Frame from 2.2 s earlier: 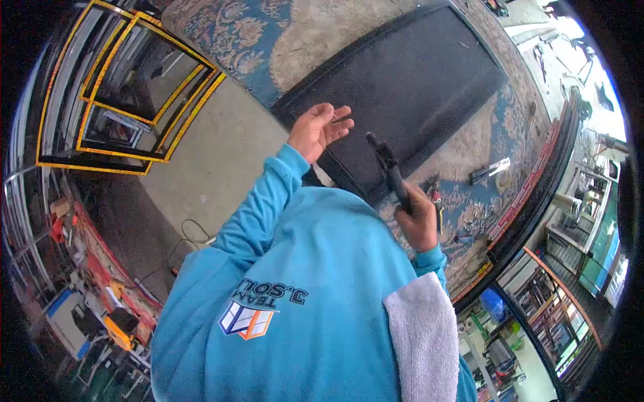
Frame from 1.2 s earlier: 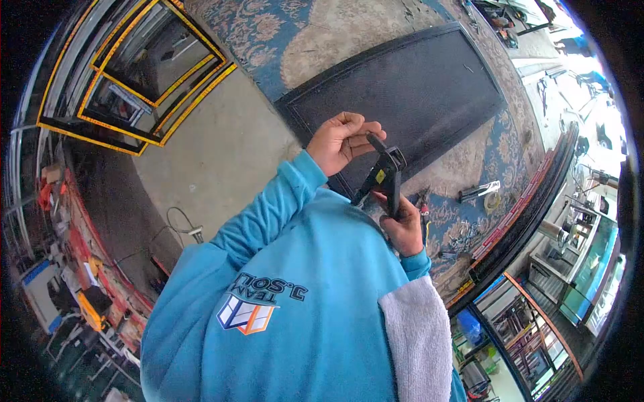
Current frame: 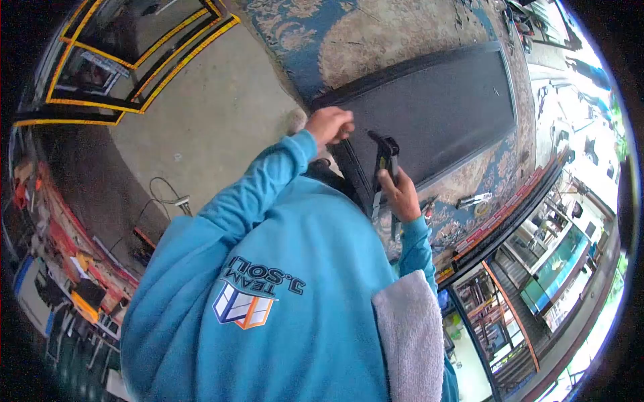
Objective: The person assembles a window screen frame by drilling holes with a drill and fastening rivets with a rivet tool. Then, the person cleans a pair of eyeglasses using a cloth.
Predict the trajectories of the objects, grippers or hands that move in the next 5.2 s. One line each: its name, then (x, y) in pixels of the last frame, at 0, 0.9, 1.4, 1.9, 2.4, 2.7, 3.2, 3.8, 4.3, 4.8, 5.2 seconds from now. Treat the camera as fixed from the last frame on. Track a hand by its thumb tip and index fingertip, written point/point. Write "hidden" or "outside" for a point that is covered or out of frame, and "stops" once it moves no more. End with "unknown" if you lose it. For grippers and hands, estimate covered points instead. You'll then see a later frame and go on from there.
black hand rivet tool: (385, 161) (376, 168) (373, 166) (370, 159) (368, 160) (370, 159) (368, 157) (374, 157) (370, 162) stops
left hand: (351, 114)/(351, 122) (364, 162)/(329, 148) (363, 160)/(332, 155) (378, 164)/(334, 153) (375, 164)/(335, 153) (376, 160)/(335, 154) (374, 161)/(335, 155) (379, 161)/(333, 152) (377, 161)/(338, 159) (377, 160)/(343, 160) (379, 162)/(345, 161)
right hand: (380, 174)/(382, 173) (374, 178)/(380, 168) (370, 176)/(380, 167) (367, 172)/(379, 166) (368, 174)/(379, 165) (368, 173)/(379, 165) (368, 170)/(378, 161) (368, 169)/(380, 161) (365, 175)/(377, 166) stops

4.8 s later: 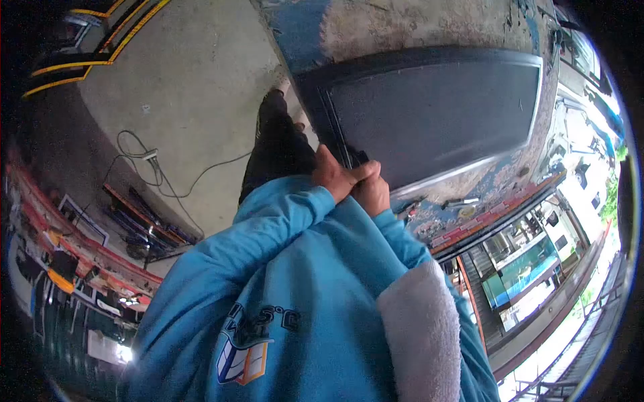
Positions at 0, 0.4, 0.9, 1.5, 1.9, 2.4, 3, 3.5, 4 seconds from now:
black hand rivet tool: (359, 161) (358, 157) (357, 158) (397, 189) (441, 217) (432, 214) stops
green corded drill: hidden hidden hidden hidden (378, 269) (378, 269) (378, 278) (422, 291) (412, 253)
left hand: (374, 166)/(331, 151) (374, 165)/(333, 151) (350, 132)/(312, 124) (350, 134)/(314, 121) (344, 126)/(316, 114) (353, 132)/(318, 121) (341, 122)/(306, 112) (349, 132)/(311, 121) (346, 134)/(314, 120)
right hand: (352, 178)/(365, 171) (350, 176)/(369, 169) (352, 176)/(368, 167) (389, 206)/(404, 195) (437, 221)/(449, 220) (414, 238)/(426, 243) (383, 263)/(382, 261) (400, 255)/(404, 233) (389, 226)/(401, 200)

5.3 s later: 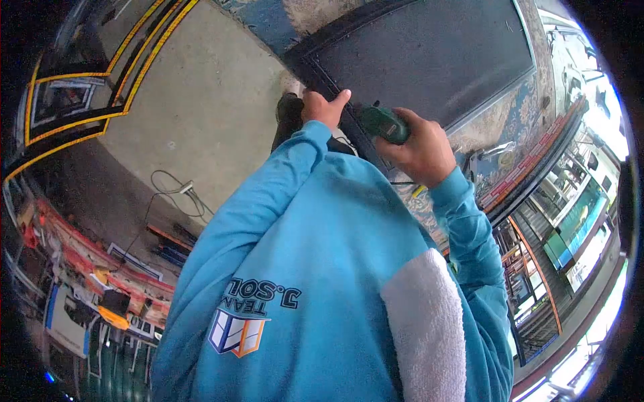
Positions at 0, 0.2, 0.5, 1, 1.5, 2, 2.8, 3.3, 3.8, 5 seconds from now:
green corded drill: (383, 124) (386, 117) (389, 120) (399, 127) (478, 217) (444, 236) (434, 221) (425, 212) (429, 216) (473, 295)
white towel: (425, 326) (425, 326) (425, 326) (425, 326) (425, 326) (425, 326) (425, 326) (480, 365) hidden hidden
left hand: (348, 94)/(317, 97) (349, 94)/(318, 97) (349, 93)/(317, 95) (348, 94)/(316, 93) (344, 90)/(320, 90) (329, 91)/(310, 97) (361, 177)/(350, 160) (512, 390)/(508, 395) outside outside
right hand: (381, 141)/(394, 118) (390, 131)/(400, 115) (394, 130)/(402, 117) (399, 138)/(404, 125) (482, 214)/(474, 200) (449, 246)/(441, 229) (443, 229)/(435, 219) (435, 223)/(423, 212) (442, 228)/(429, 216) (507, 357)/(513, 355)

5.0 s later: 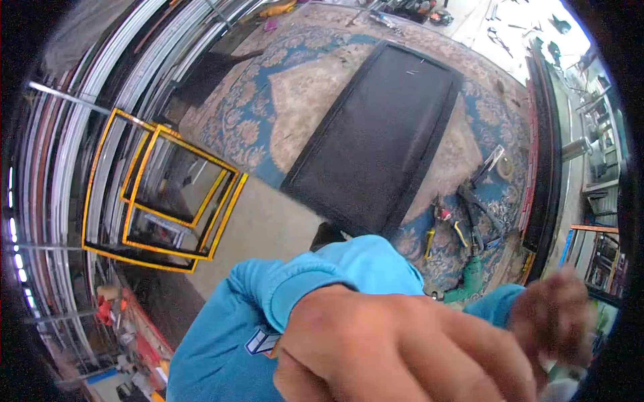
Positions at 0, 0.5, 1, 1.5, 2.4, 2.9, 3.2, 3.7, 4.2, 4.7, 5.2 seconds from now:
white towel: hidden (420, 326) (163, 343) (268, 370) (410, 362) (410, 362) (410, 362) (413, 367) (475, 325) (431, 336) (441, 329)
thin-framed eyeglasses: hidden (528, 364) (391, 216) (459, 195) (375, 208) (388, 248) (367, 198) (388, 200) (459, 250) (454, 303) (472, 321)
left hand: outside/(512, 391) (363, 287)/(421, 273) (233, 344)/(242, 370) (206, 376)/(291, 352) (341, 215)/(342, 187) (360, 237)/(361, 230) (339, 198)/(348, 200) (345, 196)/(352, 198) (391, 244)/(402, 238) (407, 274)/(413, 279) (415, 302)/(431, 303)
right hand: (573, 314)/(575, 296) (544, 349)/(563, 316) (439, 205)/(440, 204) (473, 206)/(469, 203) (415, 238)/(416, 234) (427, 254)/(426, 251) (418, 252)/(417, 239) (420, 339)/(409, 337) (486, 285)/(506, 273) (460, 294)/(474, 281) (469, 299)/(477, 287)

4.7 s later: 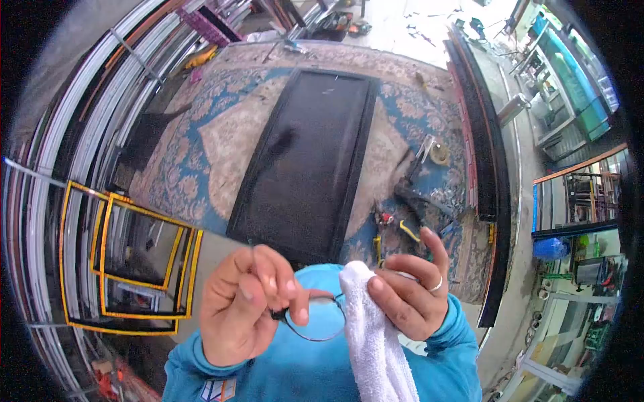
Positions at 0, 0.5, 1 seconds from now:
white towel: (375, 340) (382, 331) (409, 331)
thin-framed eyeglasses: (340, 307) (361, 321) (366, 322)
left hand: (243, 286)/(272, 290) (231, 305)/(268, 308) (230, 294)/(262, 301)
right hand: (372, 294)/(373, 280) (377, 298)/(377, 285) (378, 306)/(388, 288)

